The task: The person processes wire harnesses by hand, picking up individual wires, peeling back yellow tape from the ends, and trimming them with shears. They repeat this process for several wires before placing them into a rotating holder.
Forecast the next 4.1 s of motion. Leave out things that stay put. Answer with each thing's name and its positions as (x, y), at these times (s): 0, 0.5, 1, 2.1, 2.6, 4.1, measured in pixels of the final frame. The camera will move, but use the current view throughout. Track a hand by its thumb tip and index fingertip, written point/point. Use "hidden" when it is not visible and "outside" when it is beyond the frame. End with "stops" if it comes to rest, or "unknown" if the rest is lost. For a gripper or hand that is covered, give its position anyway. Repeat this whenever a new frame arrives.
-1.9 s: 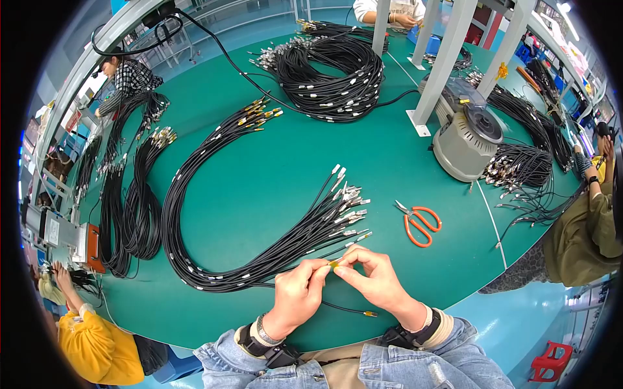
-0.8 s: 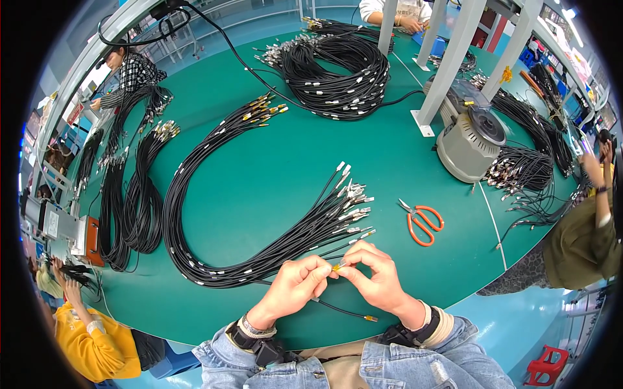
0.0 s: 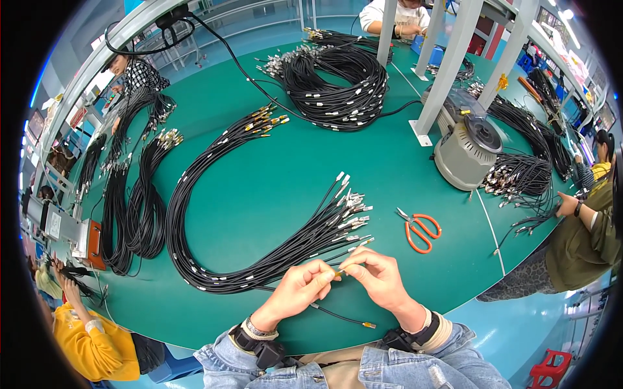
orange-handled shears: (419, 229) (419, 229) (419, 229) (419, 229) (419, 229) (392, 285)
black cable with metal connector: (334, 274) (338, 272) (348, 281) (343, 288) stops
black cable with metal connector: hidden hidden (349, 260) (348, 263) (347, 260) (345, 293)
piece of yellow tape: (338, 275) (342, 271) (354, 281) (354, 288) stops
left hand: (331, 271)/(338, 281) (338, 272)/(344, 284) (347, 282)/(348, 277) (353, 266)/(350, 260) (332, 267)/(329, 262) (342, 296)/(334, 291)
right hand: (348, 269)/(341, 267) (346, 268)/(343, 268) (393, 257)/(391, 256) (362, 260)/(359, 257) (363, 255)/(360, 254) (388, 294)/(378, 265)

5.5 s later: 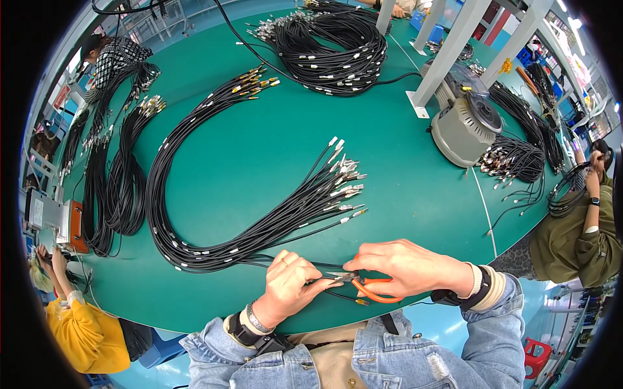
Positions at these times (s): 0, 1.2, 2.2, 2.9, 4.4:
orange-handled shears: (366, 285) (370, 283) (367, 284) (393, 225) (422, 204)
black cable with metal connector: (335, 279) (338, 279) (335, 279) (334, 270) (328, 249)
left hand: (335, 280)/(315, 279) (337, 282)/(317, 280) (336, 281)/(317, 281) (334, 273)/(321, 271) (322, 250)/(323, 247)
right hand: (367, 287)/(352, 269) (373, 285)/(358, 265) (369, 287)/(361, 270) (394, 231)/(386, 212) (469, 102)/(461, 100)

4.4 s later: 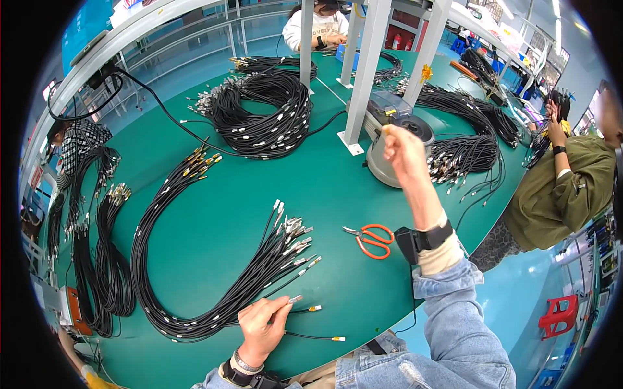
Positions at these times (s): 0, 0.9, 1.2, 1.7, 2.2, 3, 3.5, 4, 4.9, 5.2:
black cable with metal connector: (291, 301) (285, 286) (281, 288) stops
piece of yellow tape: (381, 127) (306, 288) (294, 295) (292, 297) (290, 295) (288, 290) (290, 292) (290, 292) (287, 294) (285, 290)
left hand: (287, 303)/(285, 301) (283, 293)/(280, 286) (284, 295)/(282, 286) (287, 300)/(284, 296) (285, 298)/(280, 295) (285, 298)/(283, 289) (286, 299)/(285, 290) (287, 299)/(286, 291) (280, 298)/(278, 287) (280, 297)/(276, 287)
right hand: (392, 127)/(386, 128) (309, 296)/(306, 293) (294, 302)/(296, 299) (297, 309)/(294, 299) (292, 306)/(293, 294) (292, 298)/(293, 297) (293, 295)/(295, 294) (293, 295)/(295, 294) (293, 300)/(288, 289) (292, 296)/(291, 294)

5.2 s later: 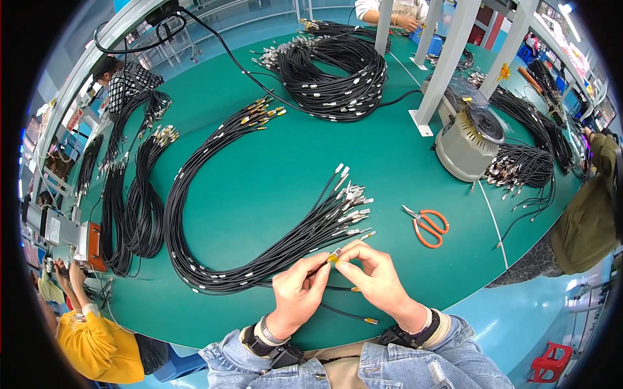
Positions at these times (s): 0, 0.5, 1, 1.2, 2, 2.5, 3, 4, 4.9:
black cable with metal connector: (329, 260) (327, 262) (328, 263) (328, 264) (327, 274) (334, 270) (335, 271) (351, 293) (351, 293)
black cable with white label: (363, 237) (363, 237) (363, 237) (363, 237) (363, 237) (363, 237) (363, 237) (363, 237) (360, 258)
piece of yellow tape: (333, 259) (332, 260) (333, 262) (333, 262) (330, 271) (338, 271) (338, 270) (361, 295) (361, 295)
left hand: (325, 266)/(325, 254) (324, 265)/(322, 264) (324, 265)/(324, 267) (323, 265)/(324, 267) (322, 267)/(329, 285) (332, 269)/(338, 278) (335, 272)/(335, 269) (324, 261)/(322, 257) (345, 261)/(341, 252)
right hand: (339, 267)/(338, 264) (338, 268)/(338, 265) (338, 266)/(337, 264) (338, 267)/(337, 264) (337, 271)/(335, 268) (344, 270)/(337, 263) (347, 267)/(338, 263) (482, 181)/(476, 181) (517, 136)/(513, 141)

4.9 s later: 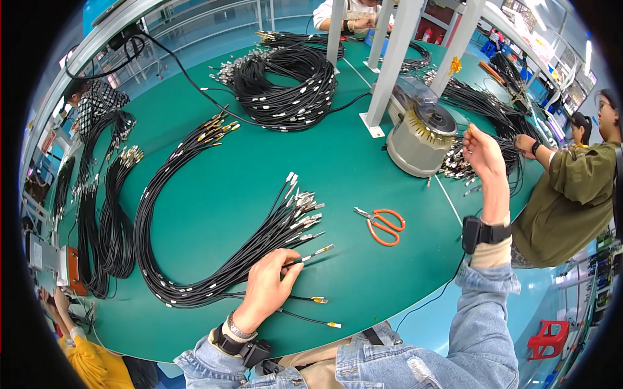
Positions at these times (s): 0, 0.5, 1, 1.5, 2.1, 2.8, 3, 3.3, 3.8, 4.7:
black cable with white label: (300, 261) (304, 255) (300, 262) (304, 277) (309, 274) (311, 273) (303, 273) (303, 273) (303, 273) hidden
black cable with metal connector: (305, 240) (305, 240) (305, 240) (305, 240) (316, 273) (310, 272) (311, 266) (302, 263) stops
piece of yellow tape: (470, 128) (340, 238) (337, 235) (344, 255) (357, 248) (334, 241) (338, 240) (315, 265) (310, 266) (308, 264)
left hand: (300, 266)/(295, 258) (304, 264)/(302, 251) (304, 267)/(303, 257) (281, 263)/(279, 253) (307, 282)/(301, 275) (305, 276)/(301, 270) (310, 272)/(306, 268) (300, 269)/(298, 265) stops
right hand: (470, 126)/(466, 132) (342, 245)/(342, 238) (330, 251)/(338, 235) (343, 271)/(346, 256) (353, 273)/(357, 254) (332, 261)/(335, 242) (335, 255)/(339, 242) (316, 270)/(317, 266) stops

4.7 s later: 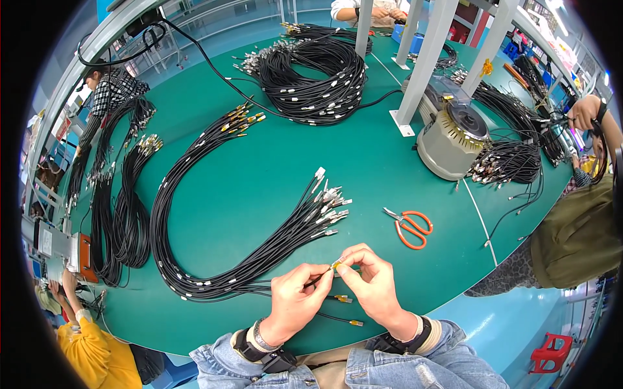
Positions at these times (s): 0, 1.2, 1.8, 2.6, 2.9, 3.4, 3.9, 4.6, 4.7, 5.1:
left hand: (328, 273)/(324, 271) (324, 271)/(324, 262) (324, 271)/(324, 265) (325, 273)/(326, 275) (324, 277)/(328, 282) (321, 272)/(329, 289) (333, 277)/(339, 279) (337, 279)/(333, 276) stops
right hand: (339, 270)/(340, 268) (337, 274)/(335, 269) (336, 275)/(335, 272) (336, 275)/(336, 274) (335, 275)/(333, 271) (341, 271)/(335, 264) (342, 275)/(335, 271) (351, 272)/(343, 264) (349, 274)/(341, 267) (350, 277)/(347, 274)

